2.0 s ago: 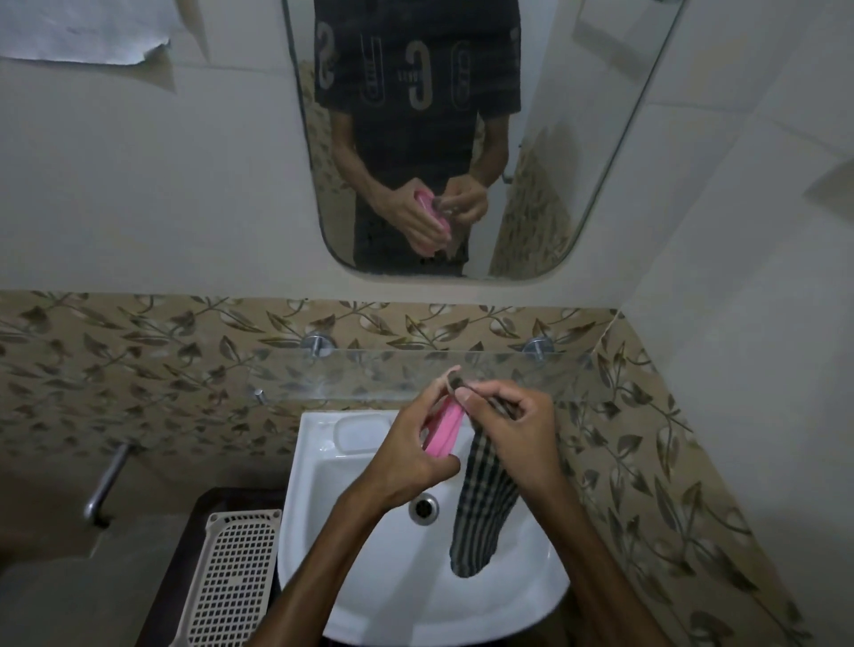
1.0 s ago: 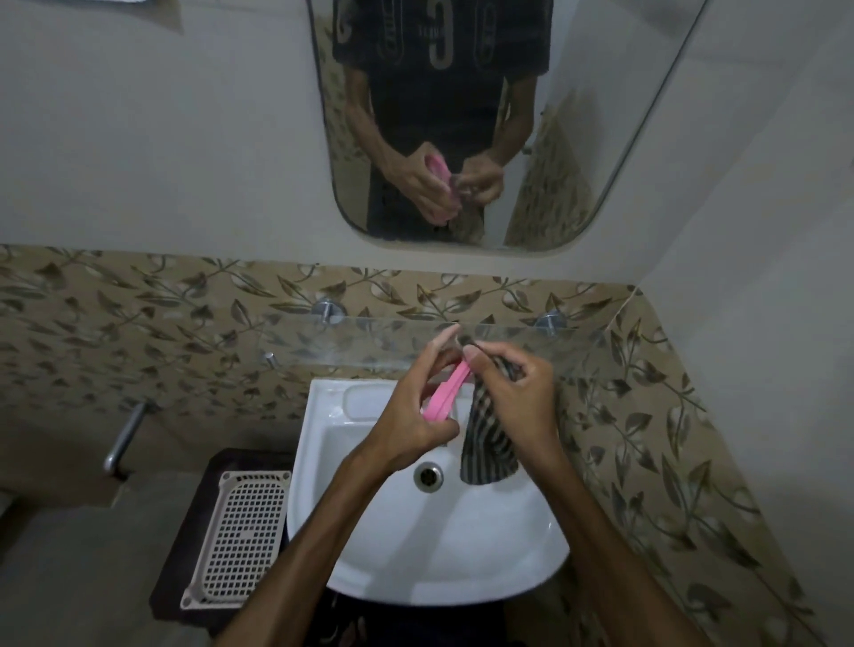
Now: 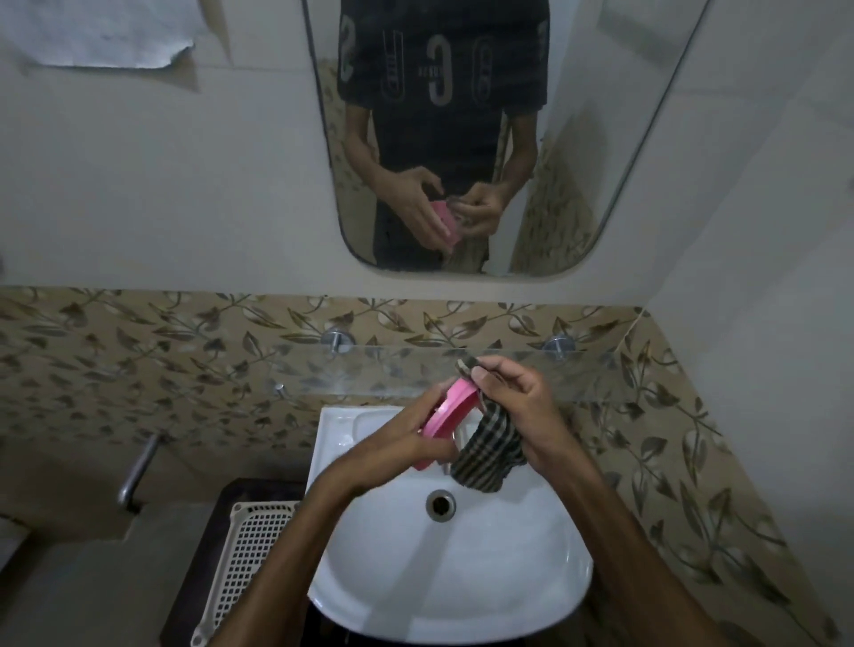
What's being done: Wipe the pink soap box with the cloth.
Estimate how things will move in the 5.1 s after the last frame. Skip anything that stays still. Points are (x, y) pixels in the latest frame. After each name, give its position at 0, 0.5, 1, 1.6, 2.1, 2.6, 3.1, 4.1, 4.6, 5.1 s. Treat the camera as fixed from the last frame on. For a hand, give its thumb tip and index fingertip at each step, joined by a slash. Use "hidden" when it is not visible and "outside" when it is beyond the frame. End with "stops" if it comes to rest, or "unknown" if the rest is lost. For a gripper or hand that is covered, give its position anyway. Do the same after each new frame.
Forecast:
pink soap box with drain holes: (448, 414) (445, 399) (439, 411) (454, 412) (449, 409) (456, 404) (453, 397) (448, 395) (449, 415) (453, 420)
dark checkered cloth: (488, 440) (462, 469) (466, 463) (480, 455) (467, 473) (484, 453) (472, 443) (460, 472) (484, 444) (488, 439)
left hand: (460, 454)/(471, 390) (453, 400)/(459, 405) (448, 413)/(466, 409) (468, 429)/(465, 368) (457, 414)/(474, 417) (451, 412)/(479, 400) (455, 413)/(484, 366) (454, 408)/(469, 403) (455, 426)/(479, 394) (455, 423)/(479, 393)
right hand: (472, 372)/(466, 363) (441, 401)/(437, 380) (445, 394)/(442, 378) (478, 380)/(462, 377) (460, 395)/(456, 377) (475, 376)/(475, 364) (488, 356)/(488, 348) (436, 422)/(431, 406) (479, 376)/(475, 369) (479, 383)/(477, 378)

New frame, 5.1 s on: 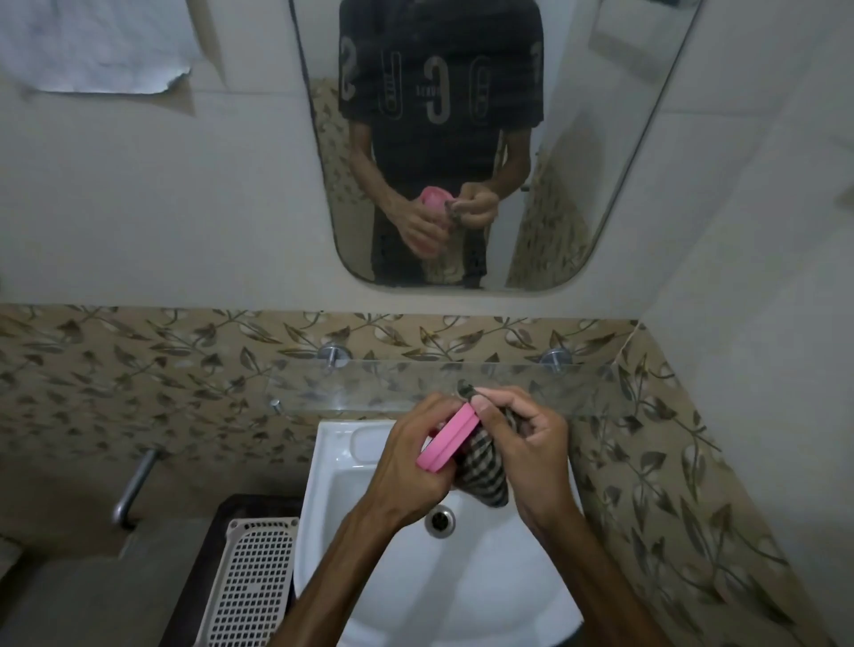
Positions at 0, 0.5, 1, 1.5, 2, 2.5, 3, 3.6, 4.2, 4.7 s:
pink soap box with drain holes: (448, 438) (440, 424) (443, 416) (408, 420) (421, 401) (418, 407) (413, 413) (407, 407) (404, 389) (389, 384)
dark checkered cloth: (483, 458) (474, 487) (472, 495) (466, 494) (444, 493) (480, 491) (499, 481) (470, 470) (433, 461) (417, 484)
left hand: (451, 440)/(474, 410) (448, 420)/(421, 374) (462, 410)/(422, 363) (375, 381)/(421, 384) (413, 382)/(438, 373) (406, 379)/(429, 378) (409, 381)/(429, 379) (404, 377)/(429, 379) (396, 366)/(404, 377) (377, 363)/(398, 362)
right hand: (473, 400)/(471, 395) (475, 405)/(470, 398) (458, 415)/(440, 416) (467, 425)/(461, 421) (441, 420)/(440, 408) (446, 416)/(440, 403) (461, 406)/(451, 400) (430, 424)/(420, 409) (403, 429)/(389, 421) (389, 417)/(383, 402)

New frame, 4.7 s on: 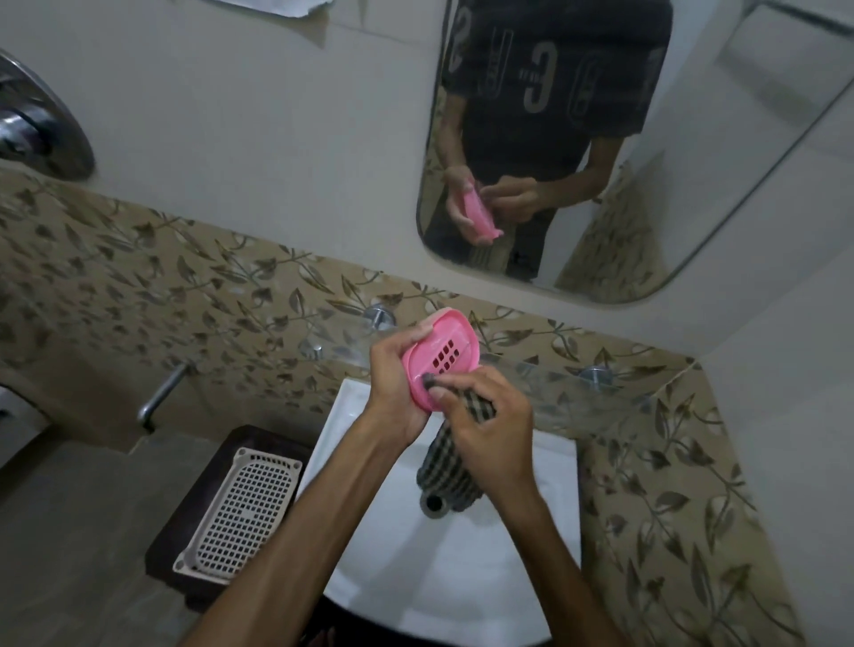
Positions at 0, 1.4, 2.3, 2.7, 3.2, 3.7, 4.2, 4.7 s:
pink soap box with drain holes: (442, 356) (444, 361) (449, 367) (447, 395) (466, 399) stops
dark checkered cloth: (451, 458) (441, 462) (435, 460) (473, 508) (469, 496) (467, 458) (462, 474) (452, 483)
left hand: (436, 333)/(454, 337) (436, 343)/(447, 323) (445, 363)/(451, 332) (431, 342)/(482, 388) (469, 394)/(494, 374) (462, 358)/(476, 359) (473, 375)/(486, 364) (473, 380)/(484, 366)
right hand: (437, 387)/(436, 371) (455, 351)/(456, 342) (438, 402)/(446, 385) (455, 441)/(449, 420) (483, 428)/(485, 426) (459, 417)/(460, 413) (460, 412)/(463, 411) (454, 415)/(458, 407)

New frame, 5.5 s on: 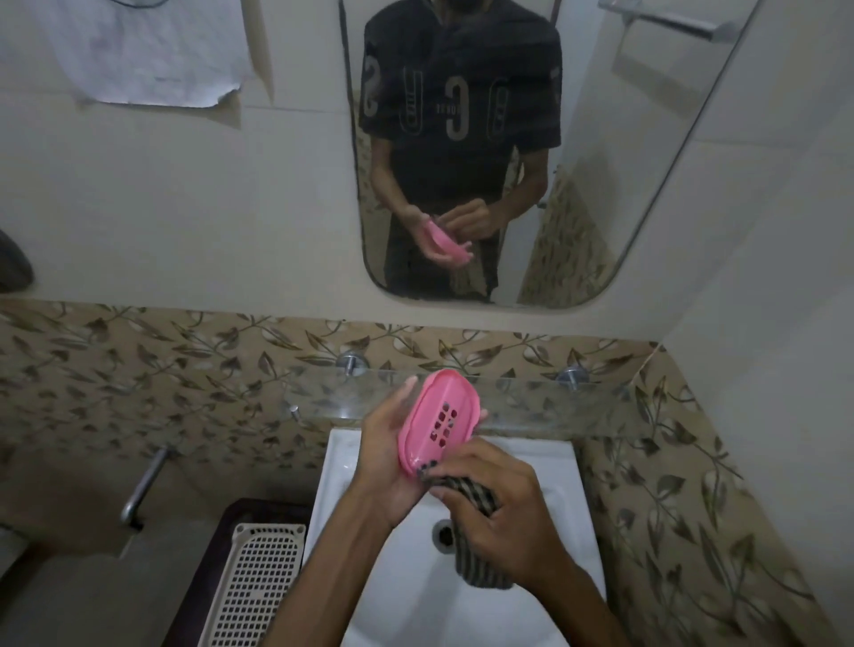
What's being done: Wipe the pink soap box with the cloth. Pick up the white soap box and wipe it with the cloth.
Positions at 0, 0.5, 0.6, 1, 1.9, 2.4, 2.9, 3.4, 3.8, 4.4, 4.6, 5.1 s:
pink soap box with drain holes: (439, 424) (439, 415) (438, 414) (432, 405) (419, 398) (400, 392) (404, 398) (452, 488) (429, 510) (406, 477) (402, 470) (382, 445)
dark checkered cloth: (475, 534) (454, 532) (455, 518) (447, 529) (417, 499) (421, 463) (416, 494) (477, 576) (463, 580) (425, 542) (421, 542) (394, 494)
white soap box: (374, 453) (374, 453) (374, 453) (374, 453) (374, 453) (374, 453) (374, 453) (374, 453) (374, 453) (374, 453) (372, 432) (338, 450)
left hand: (414, 380)/(464, 398) (436, 380)/(459, 386) (426, 386)/(457, 394) (415, 380)/(448, 390) (394, 378)/(437, 382) (404, 383)/(427, 362) (394, 377)/(398, 356) (467, 477)/(459, 460) (444, 551)/(436, 481) (389, 464)/(381, 423) (371, 467)/(363, 435) (348, 502)/(330, 459)
right hand: (435, 479)/(431, 461) (456, 445)/(451, 427) (434, 464)/(424, 451) (420, 442)/(416, 426) (408, 428)/(410, 417) (418, 357)/(415, 352) (427, 440)/(421, 441) (486, 514)/(470, 518) (438, 529)/(438, 544) (423, 504)/(426, 508) (420, 499)/(420, 506) (404, 453)/(404, 477)

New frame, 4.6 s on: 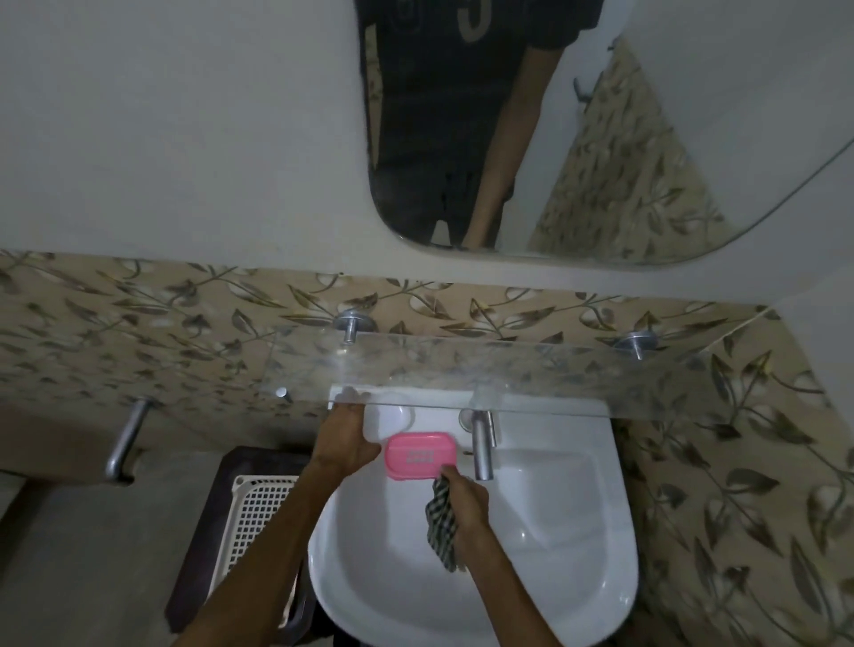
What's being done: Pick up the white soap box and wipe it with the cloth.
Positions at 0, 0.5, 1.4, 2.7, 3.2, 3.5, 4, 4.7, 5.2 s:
pink soap box with drain holes: (420, 455) (394, 422) (409, 519) stops
dark checkered cloth: (442, 524) (408, 468) (499, 562) (553, 524) (616, 609) (552, 498) (557, 525) (536, 537) (519, 571)
white soap box: (384, 418) (334, 459) hidden hidden hidden hidden hidden hidden hidden
left hand: (380, 440)/(370, 399) (357, 486)/(332, 434) (490, 541)/(478, 452) (518, 441)/(542, 371) (526, 438)/(546, 352) (539, 448)/(550, 357) (522, 434)/(551, 364) (529, 401)/(527, 350) (534, 418)/(517, 348)
right hand: (439, 476)/(440, 484) (419, 423)/(418, 447) (480, 497)/(471, 491) (556, 435)/(564, 421) (559, 424)/(554, 423) (545, 423)/(544, 397) (511, 440)/(518, 447) (508, 426)/(512, 436) (507, 446)/(503, 473)

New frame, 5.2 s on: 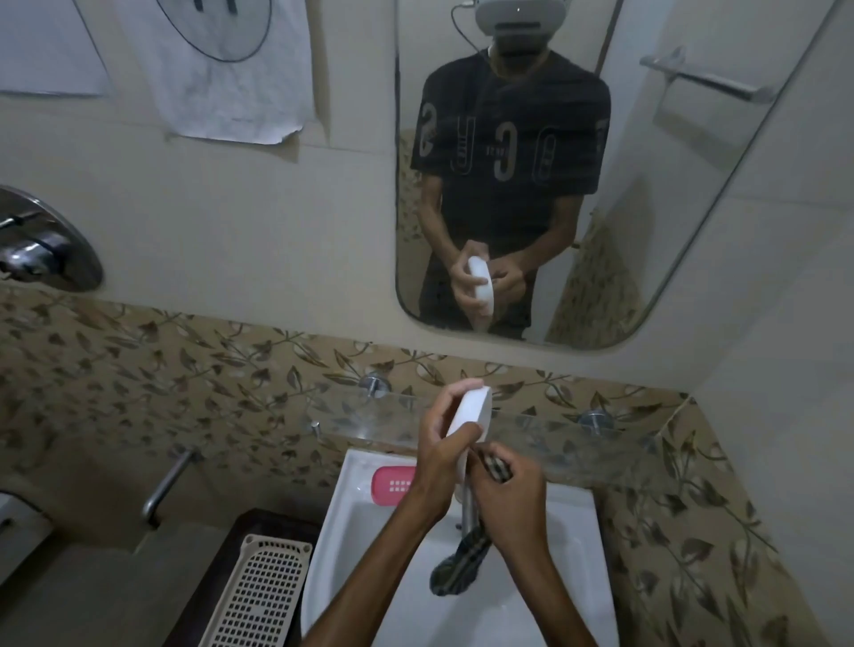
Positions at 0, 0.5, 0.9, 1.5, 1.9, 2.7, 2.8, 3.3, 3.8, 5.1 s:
dark checkered cloth: (466, 544) (463, 567) (479, 538) (509, 493) (507, 545) (501, 483) (490, 507) (495, 535) (500, 535) (491, 540)
white soap box: (470, 422) (462, 422) (472, 435) (476, 430) (489, 431) (476, 436) (466, 449) (470, 432) (466, 434) (470, 454)
left hand: (478, 423)/(476, 386) (481, 433)/(471, 381) (483, 412)/(500, 417) (491, 406)/(495, 414) (508, 425)/(510, 430) (475, 444)/(486, 444) (487, 424)/(493, 421) (485, 431)/(485, 403) (473, 436)/(481, 406) (493, 440)/(496, 410)
right hand: (467, 457)/(458, 465) (467, 469)/(451, 469) (469, 474)/(464, 477) (487, 456)/(491, 440) (483, 463)/(485, 449) (483, 456)/(490, 461) (476, 459)/(480, 461) (471, 444)/(475, 443) (472, 445)/(477, 448) (469, 456)/(471, 444)

